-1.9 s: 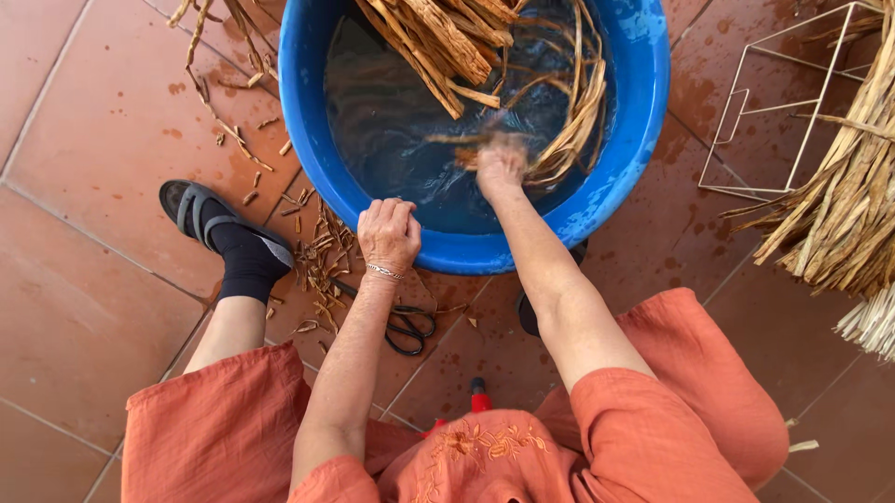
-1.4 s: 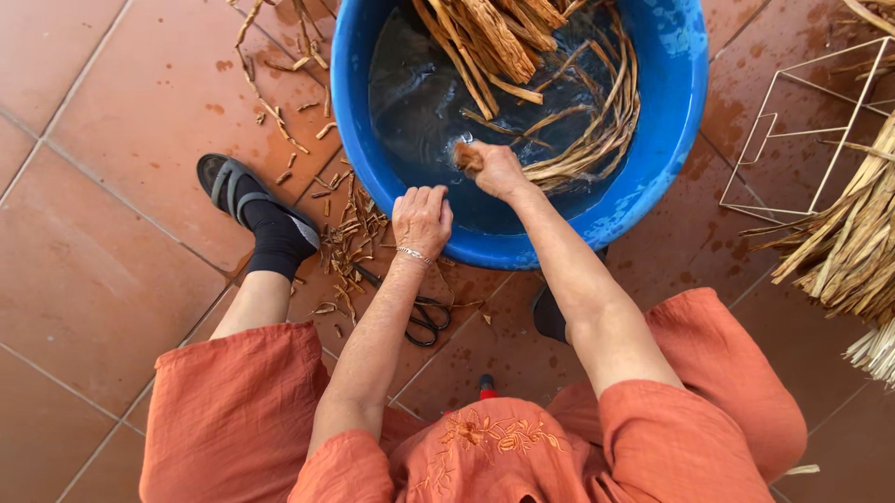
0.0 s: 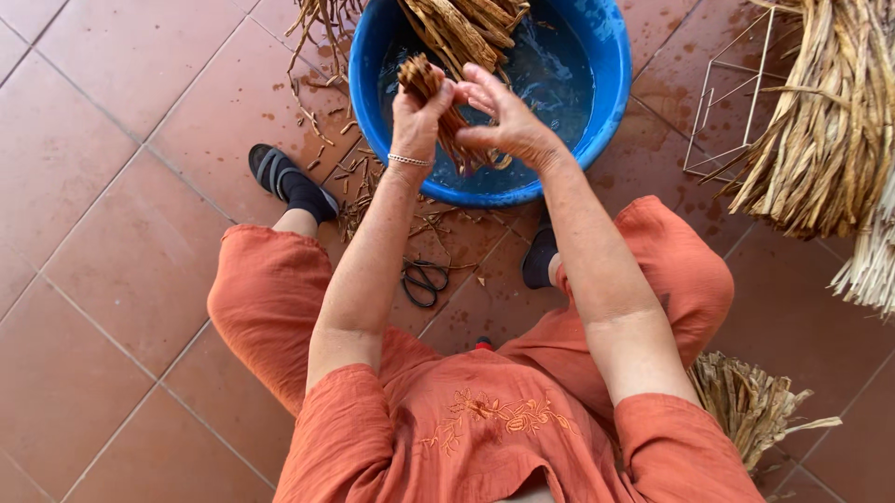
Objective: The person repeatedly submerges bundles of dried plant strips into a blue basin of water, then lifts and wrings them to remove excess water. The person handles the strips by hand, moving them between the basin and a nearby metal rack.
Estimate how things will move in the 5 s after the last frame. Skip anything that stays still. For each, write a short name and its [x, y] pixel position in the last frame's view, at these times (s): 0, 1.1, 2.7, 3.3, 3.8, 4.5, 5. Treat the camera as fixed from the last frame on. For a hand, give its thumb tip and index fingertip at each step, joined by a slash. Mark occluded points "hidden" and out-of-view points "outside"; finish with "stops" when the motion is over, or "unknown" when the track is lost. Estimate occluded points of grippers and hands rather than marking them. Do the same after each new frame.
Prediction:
small bundle of brown plant strips: [450, 126] [465, 121] [424, 156] [410, 141] [389, 144] [367, 139] [367, 156]
right hand: [458, 130]/[466, 61] [411, 124]/[429, 120] [445, 207]/[441, 206] [429, 115]/[426, 124] [397, 122]/[398, 134] [415, 181]/[423, 192] [498, 162]/[497, 171]

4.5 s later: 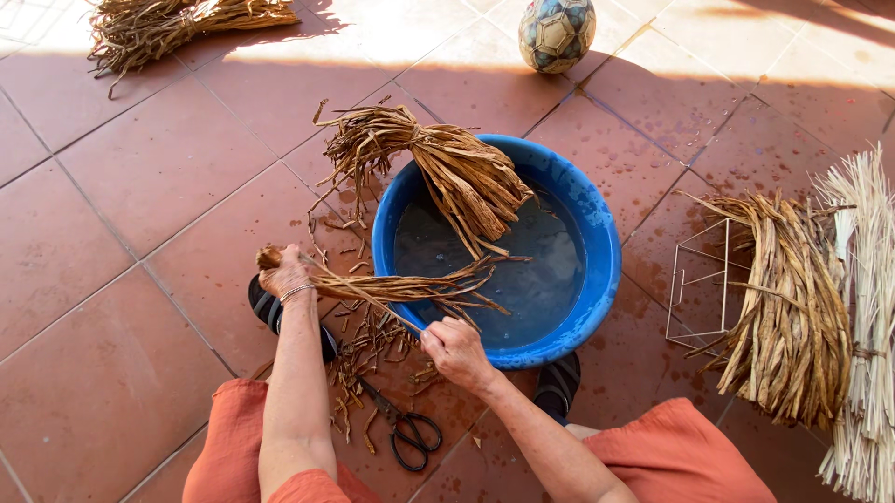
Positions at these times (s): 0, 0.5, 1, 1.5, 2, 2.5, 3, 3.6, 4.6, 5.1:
small bundle of brown plant strips: [378, 286] [368, 294] [357, 280] [451, 294] [461, 292] [453, 245] [457, 240] [486, 219] [570, 252] [595, 263]
left hand: [294, 242]/[289, 245] [279, 249]/[274, 259] [271, 228]/[273, 231] [474, 323]/[478, 318] [458, 268]/[453, 266] [443, 169]/[443, 201] [453, 175]/[457, 187] [497, 229]/[489, 211] [557, 287]/[548, 299] [541, 317]/[532, 323]
right hand: [424, 336]/[429, 347] [497, 314]/[495, 322] [546, 307]/[549, 300] [530, 319]/[533, 306] [498, 302]/[492, 273] [430, 261]/[433, 244] [431, 247]/[434, 230] [467, 233]/[466, 213] [634, 175]/[626, 193] [685, 192]/[679, 208]

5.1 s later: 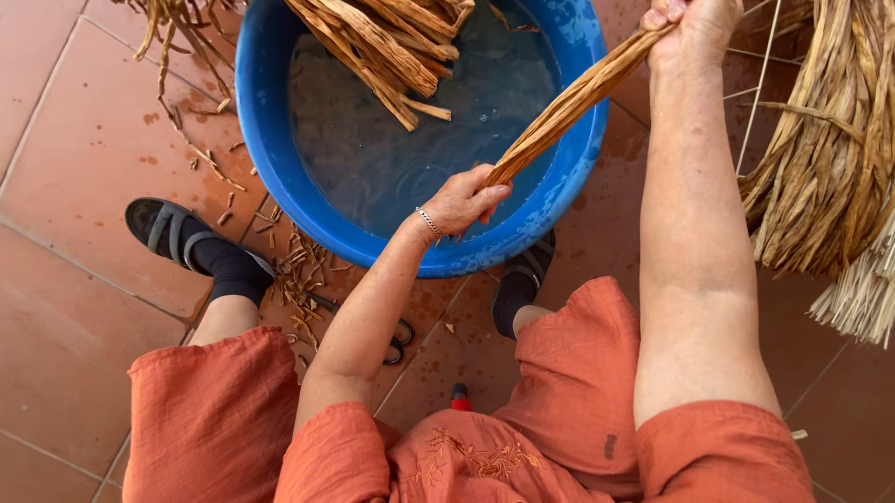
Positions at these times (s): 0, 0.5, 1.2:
small bundle of brown plant strips: [573, 101] [556, 114] [508, 181]
left hand: [503, 192]/[494, 198] [475, 191]/[465, 194] [370, 201]/[374, 184]
right hand: outside outside [627, 145]/[607, 150]

